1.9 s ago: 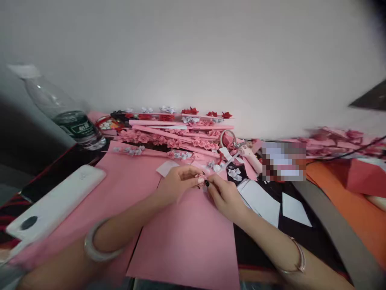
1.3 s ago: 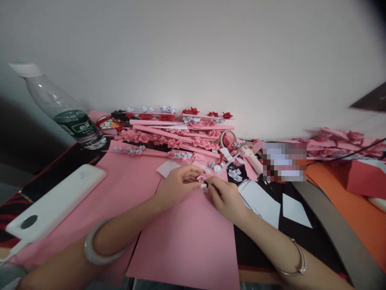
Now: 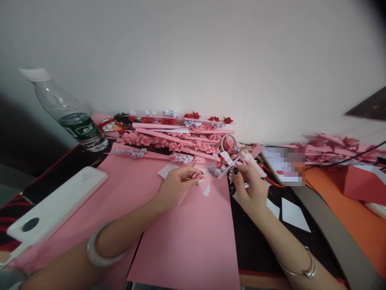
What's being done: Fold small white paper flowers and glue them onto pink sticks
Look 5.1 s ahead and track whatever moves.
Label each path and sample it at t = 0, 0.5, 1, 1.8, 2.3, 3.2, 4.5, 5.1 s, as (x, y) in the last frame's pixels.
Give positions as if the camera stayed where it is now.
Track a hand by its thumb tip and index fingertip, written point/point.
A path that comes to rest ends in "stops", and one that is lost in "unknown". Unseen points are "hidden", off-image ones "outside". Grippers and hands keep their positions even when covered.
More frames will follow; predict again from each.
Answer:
pink hot glue gun: (252, 163) (251, 160) (254, 158) (254, 173) (240, 182) stops
right hand: (237, 174)/(234, 170) (250, 165)/(256, 156) (255, 165)/(255, 160) (246, 180)/(248, 181) (234, 192)/(229, 187) (235, 191)/(228, 183) (233, 191)/(227, 187) (233, 193)/(227, 187)

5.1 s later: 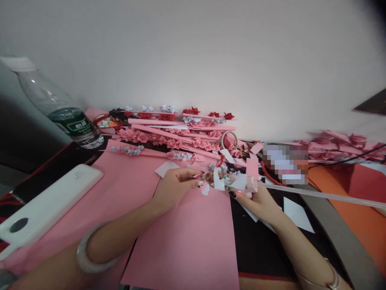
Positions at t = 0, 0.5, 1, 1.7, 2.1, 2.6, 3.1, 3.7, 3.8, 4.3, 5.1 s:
small pink paper flower: (200, 177) (200, 177) (200, 177) (199, 176) (200, 177) (203, 183) (202, 177) (207, 181) stops
pink hot glue gun: (239, 181) (237, 182) (242, 181) (259, 155) (250, 158) (252, 163) stops
left hand: (202, 182)/(204, 176) (203, 182)/(204, 176) (202, 181)/(203, 176) (201, 179)/(202, 174) (202, 181)/(202, 175) (206, 186)/(205, 180) (201, 173)/(206, 171) (206, 182)/(210, 179) stops
right hand: (233, 192)/(227, 186) (232, 192)/(228, 188) (235, 190)/(228, 179) (257, 167)/(260, 156) (254, 170)/(253, 153) (227, 189)/(221, 184) (213, 183)/(207, 177) (214, 186)/(211, 179) (214, 185)/(211, 179) (216, 186)/(210, 181) (215, 188)/(210, 181)

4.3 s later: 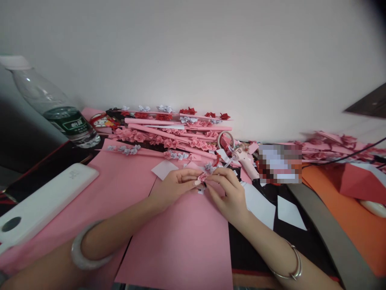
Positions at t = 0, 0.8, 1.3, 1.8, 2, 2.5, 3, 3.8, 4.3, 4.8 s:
left hand: (200, 182)/(205, 173) (201, 181)/(203, 172) (201, 183)/(204, 176) (199, 180)/(206, 176) (199, 180)/(206, 176) (200, 181)/(206, 174) (200, 180)/(204, 185) (198, 179)/(202, 178) (199, 179)/(202, 185) (202, 187)/(206, 178)

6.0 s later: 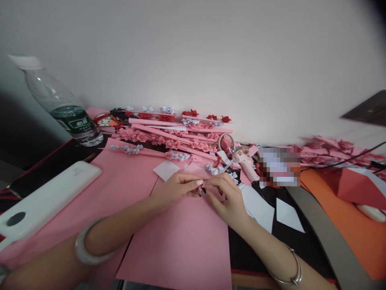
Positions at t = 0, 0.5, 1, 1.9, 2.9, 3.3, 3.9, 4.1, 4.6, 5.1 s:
small pink paper flower: (201, 188) (202, 187) (199, 187) (199, 189) (193, 168) (193, 170) (200, 180) (203, 187) (204, 189) (203, 190)
left hand: (201, 182)/(205, 189) (202, 181)/(208, 188) (201, 177)/(202, 190) (202, 181)/(202, 196) (191, 167)/(195, 160) (197, 172)/(197, 165) (202, 183)/(204, 178) (204, 191)/(206, 179) stops
right hand: (210, 190)/(206, 185) (211, 190)/(206, 187) (209, 190)/(203, 188) (208, 191)/(200, 190) (217, 191)/(207, 185) (212, 197)/(202, 190) (217, 185)/(211, 182) (212, 187)/(208, 185) (209, 186)/(213, 194) (208, 186)/(212, 191)

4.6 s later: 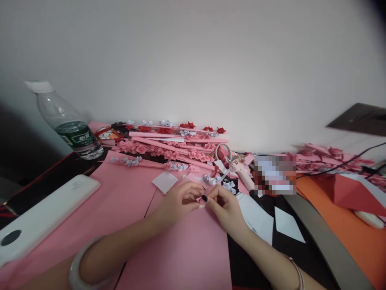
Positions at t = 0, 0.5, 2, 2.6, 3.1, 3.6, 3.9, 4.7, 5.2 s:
left hand: (203, 205)/(204, 191) (203, 205)/(204, 190) (202, 204)/(203, 197) (201, 205)/(203, 202) (202, 205)/(201, 201) (202, 202)/(199, 197) (201, 201)/(205, 197) (202, 204)/(206, 200) (201, 204)/(205, 200)
right hand: (207, 196)/(211, 204) (206, 196)/(210, 202) (206, 199)/(207, 201) (206, 196)/(210, 203) (204, 194)/(209, 201) (211, 188)/(214, 199) (207, 199)/(206, 199) (206, 196)/(210, 203) (205, 194)/(210, 202)

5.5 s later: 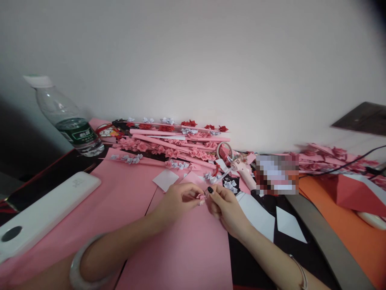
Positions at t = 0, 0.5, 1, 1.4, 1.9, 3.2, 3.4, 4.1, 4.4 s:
small white paper square: (166, 180) (166, 180) (166, 180) (166, 180) (166, 180) (168, 179) (169, 180) (204, 189) (205, 193)
left hand: (202, 199)/(205, 197) (204, 206)/(206, 200) (204, 205)/(206, 202) (204, 207)/(207, 201) (203, 205)/(206, 198) (164, 180)/(165, 166) (165, 176)/(166, 164) (196, 185)/(195, 191) (200, 190)/(200, 194)
right hand: (211, 189)/(212, 199) (207, 200)/(209, 204) (207, 196)/(211, 203) (205, 195)/(210, 203) (208, 192)/(211, 201) (210, 200)/(210, 210) (210, 200)/(210, 210) (216, 195)/(217, 198) (213, 192)/(209, 195)

